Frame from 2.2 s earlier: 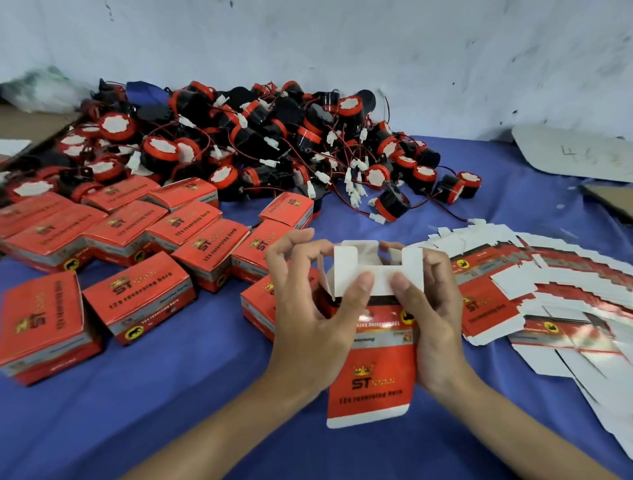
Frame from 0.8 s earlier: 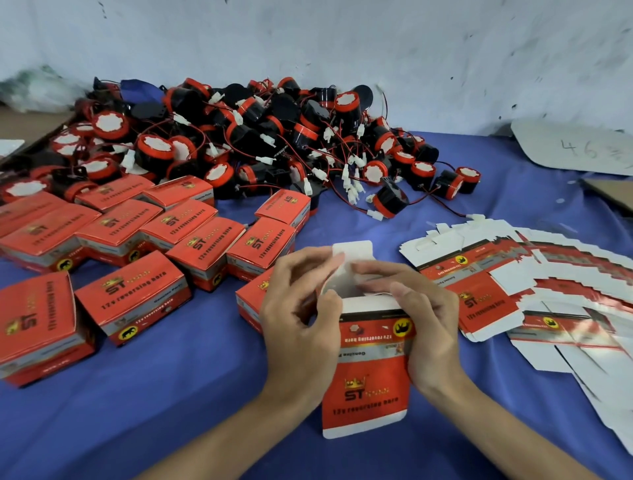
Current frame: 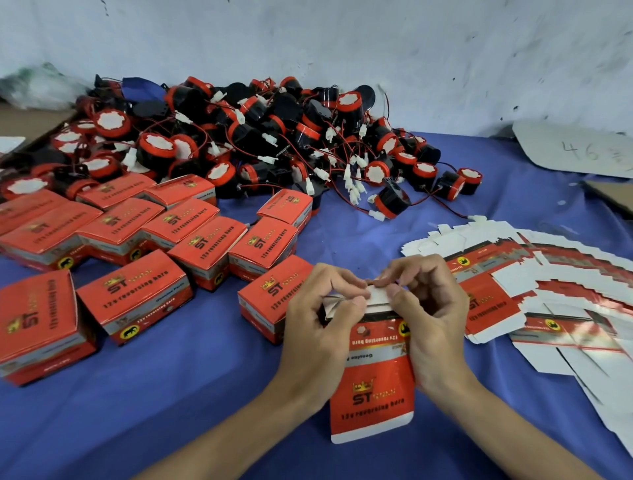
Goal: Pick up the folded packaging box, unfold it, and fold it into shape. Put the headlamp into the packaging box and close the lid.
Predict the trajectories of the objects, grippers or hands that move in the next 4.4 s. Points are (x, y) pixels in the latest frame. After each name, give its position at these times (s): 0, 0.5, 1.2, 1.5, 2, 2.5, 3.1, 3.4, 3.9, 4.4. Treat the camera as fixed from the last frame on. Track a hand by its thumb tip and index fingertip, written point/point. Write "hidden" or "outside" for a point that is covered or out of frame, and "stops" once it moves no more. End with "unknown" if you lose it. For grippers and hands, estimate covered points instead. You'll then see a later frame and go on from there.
red packaging box: (372, 356) (376, 366) (369, 269) (378, 278) (389, 289) (343, 282) (302, 260) (305, 270) stops
red and black headlamp: (392, 200) (392, 200) (392, 200) (392, 200) (392, 200) (393, 201) (395, 202) (396, 226) (342, 258) (355, 268)
left hand: (364, 296)/(363, 305) (358, 301)/(347, 324) (357, 272)/(344, 235) (328, 252)/(338, 226) (419, 364)/(377, 250) (348, 313)/(328, 230) (293, 298)/(289, 217) (291, 300)/(310, 262) (313, 289)/(309, 234) (309, 286)/(306, 236)
right hand: (385, 287)/(393, 287) (393, 278)/(382, 311) (452, 226)/(387, 238) (421, 254)/(416, 271) (382, 272)/(395, 286) (356, 192)/(355, 217) (395, 166)/(387, 158) (400, 218)/(380, 201) (342, 279)/(365, 276) (354, 297)/(346, 245)

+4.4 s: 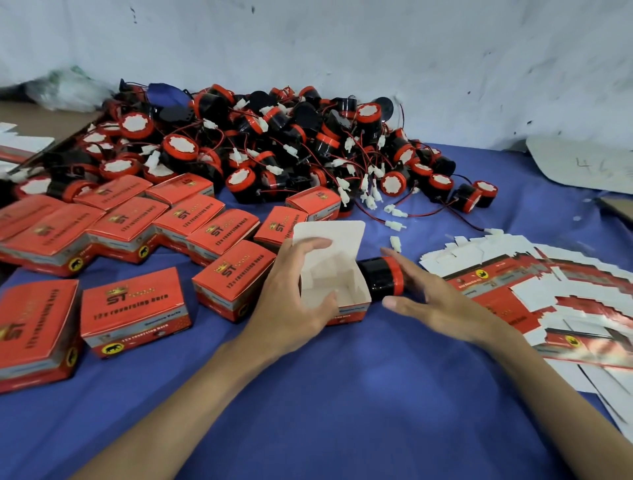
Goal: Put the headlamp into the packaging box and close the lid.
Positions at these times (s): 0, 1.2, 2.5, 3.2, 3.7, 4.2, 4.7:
red packaging box: (332, 279) (346, 277) (339, 280) (341, 282) (349, 296) (354, 299) (353, 294)
red and black headlamp: (380, 277) (339, 285) hidden hidden hidden hidden hidden
left hand: (335, 293)/(333, 244) (347, 283)/(340, 237) (323, 266)/(348, 241) (339, 274)/(330, 214) (354, 296)/(353, 263) (347, 295)/(350, 268) (347, 304)/(353, 275)
right hand: (378, 306)/(369, 254) (395, 280)/(410, 286) (316, 293)/(313, 305) (366, 293)/(350, 286) (362, 288)/(358, 264) (374, 296)/(363, 268) (366, 299)/(366, 273)

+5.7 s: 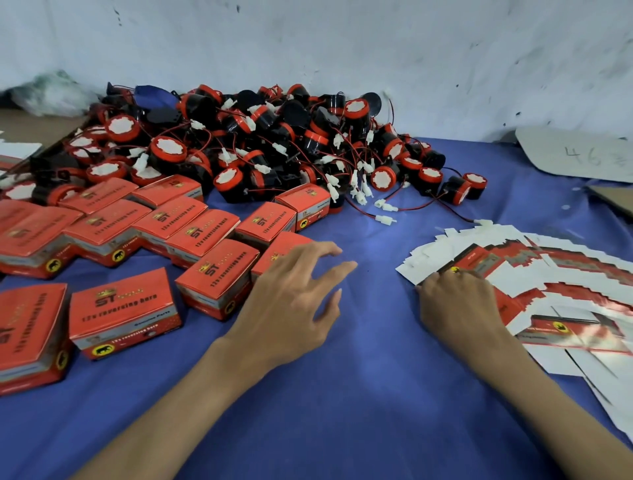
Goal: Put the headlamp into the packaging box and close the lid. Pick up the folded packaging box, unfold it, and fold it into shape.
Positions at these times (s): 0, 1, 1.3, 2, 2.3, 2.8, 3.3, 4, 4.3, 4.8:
red packaging box: (281, 257) (294, 255) stops
red packaging box: hidden (390, 302) (373, 276) (356, 288) (365, 291) (370, 293) (362, 323) (389, 282) (411, 266) (383, 303)
stack of flat red boxes: (470, 272) (411, 327) (425, 356) stops
left hand: (334, 285)/(344, 260) (381, 339)/(373, 297) (357, 261)/(365, 248) (328, 254)/(351, 248) (335, 275)/(360, 258) unknown
right hand: (424, 308)/(437, 305) (398, 246)/(385, 253) (382, 271)/(371, 243) (401, 256)/(398, 249) (403, 252)/(401, 246) (408, 252)/(408, 250) (359, 319)/(356, 251) (389, 252)/(413, 232) (431, 221)/(451, 203) (400, 249)/(396, 214)

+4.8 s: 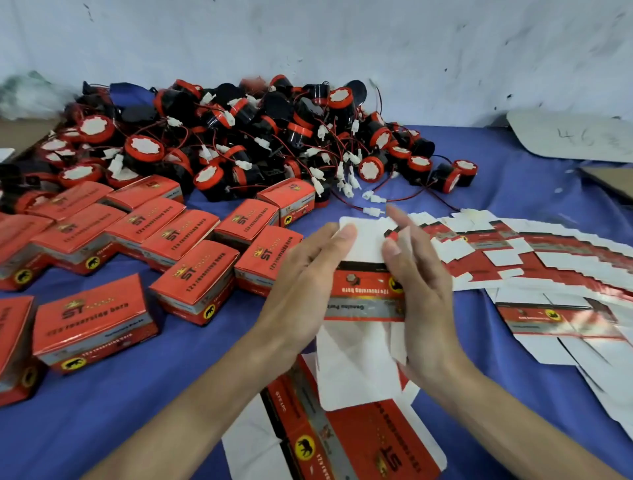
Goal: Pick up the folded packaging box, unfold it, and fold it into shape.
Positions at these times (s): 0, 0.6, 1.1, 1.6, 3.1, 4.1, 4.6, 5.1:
red packaging box: (362, 302) (356, 314) (359, 318) (365, 334) (366, 266) (359, 256) (357, 258) (360, 272)
left hand: (358, 219)/(385, 238) (343, 239)/(343, 273) (339, 265)/(354, 260) (354, 283)/(350, 311) (380, 296)/(363, 222) (368, 284)/(339, 268) (364, 294)/(340, 232) (368, 325)/(338, 221)
right hand: (379, 245)/(375, 208) (369, 254)/(357, 274) (368, 256)/(359, 245) (382, 262)/(365, 298) (367, 271)/(344, 257) (382, 253)/(352, 238) (352, 262)/(338, 250) (348, 317)/(325, 304)

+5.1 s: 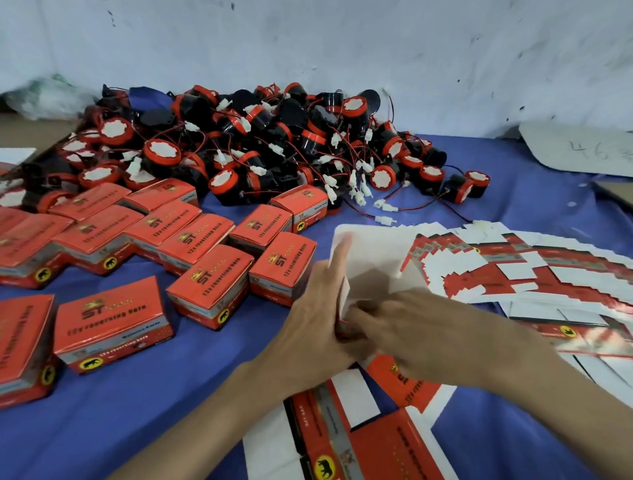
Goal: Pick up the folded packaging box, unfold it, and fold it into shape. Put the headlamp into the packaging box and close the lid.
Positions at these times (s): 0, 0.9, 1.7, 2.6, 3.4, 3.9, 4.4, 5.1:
red packaging box: (374, 282) (328, 270) (329, 271) (338, 305) (335, 284) (339, 290) (335, 283) (344, 276)
red and black headlamp: hidden (375, 241) (396, 257) (317, 245) (328, 290) (332, 287) (323, 287) (344, 281)
left hand: (382, 336)/(355, 231) (350, 299)/(314, 271) (332, 277)/(312, 244) (332, 277)/(317, 240) (340, 282)/(308, 266) (347, 285)/(319, 249) (353, 293)/(319, 252) (323, 254)/(331, 254)
right hand: (360, 327)/(337, 313) (428, 268)/(428, 271) (378, 252)/(396, 224) (290, 278)/(298, 212) (365, 297)/(343, 240) (321, 235)/(317, 242) (315, 280)/(304, 286) (369, 230)/(357, 223)

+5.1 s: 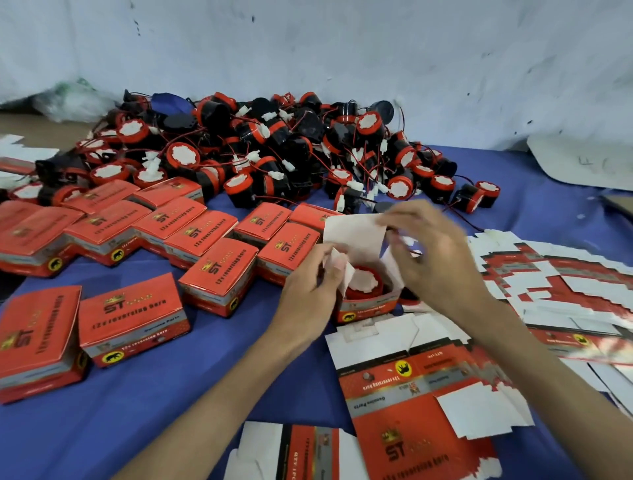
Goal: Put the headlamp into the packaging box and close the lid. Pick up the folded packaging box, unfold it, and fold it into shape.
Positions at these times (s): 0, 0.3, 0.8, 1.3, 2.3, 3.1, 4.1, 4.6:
red packaging box: (364, 277) (362, 275) (364, 290) (363, 294) (359, 291) (326, 270) (307, 243) hidden
flat red packaging box: (302, 453) (302, 453) (302, 453) (302, 453) (302, 453) (333, 442) (371, 267) (344, 237)
left hand: (344, 255)/(351, 256) (360, 273)/(349, 213) (365, 281)/(359, 255) (361, 293)/(363, 268) (363, 305)/(368, 281) (328, 286)/(329, 264) (341, 240)/(332, 271) (306, 231)/(331, 229)
right hand: (389, 233)/(377, 226) (382, 260)/(376, 249) (374, 277)/(370, 249) (383, 289)/(370, 262) (396, 292)/(378, 267) (344, 415)/(339, 419) (415, 232)/(396, 221) (375, 187)/(367, 183)

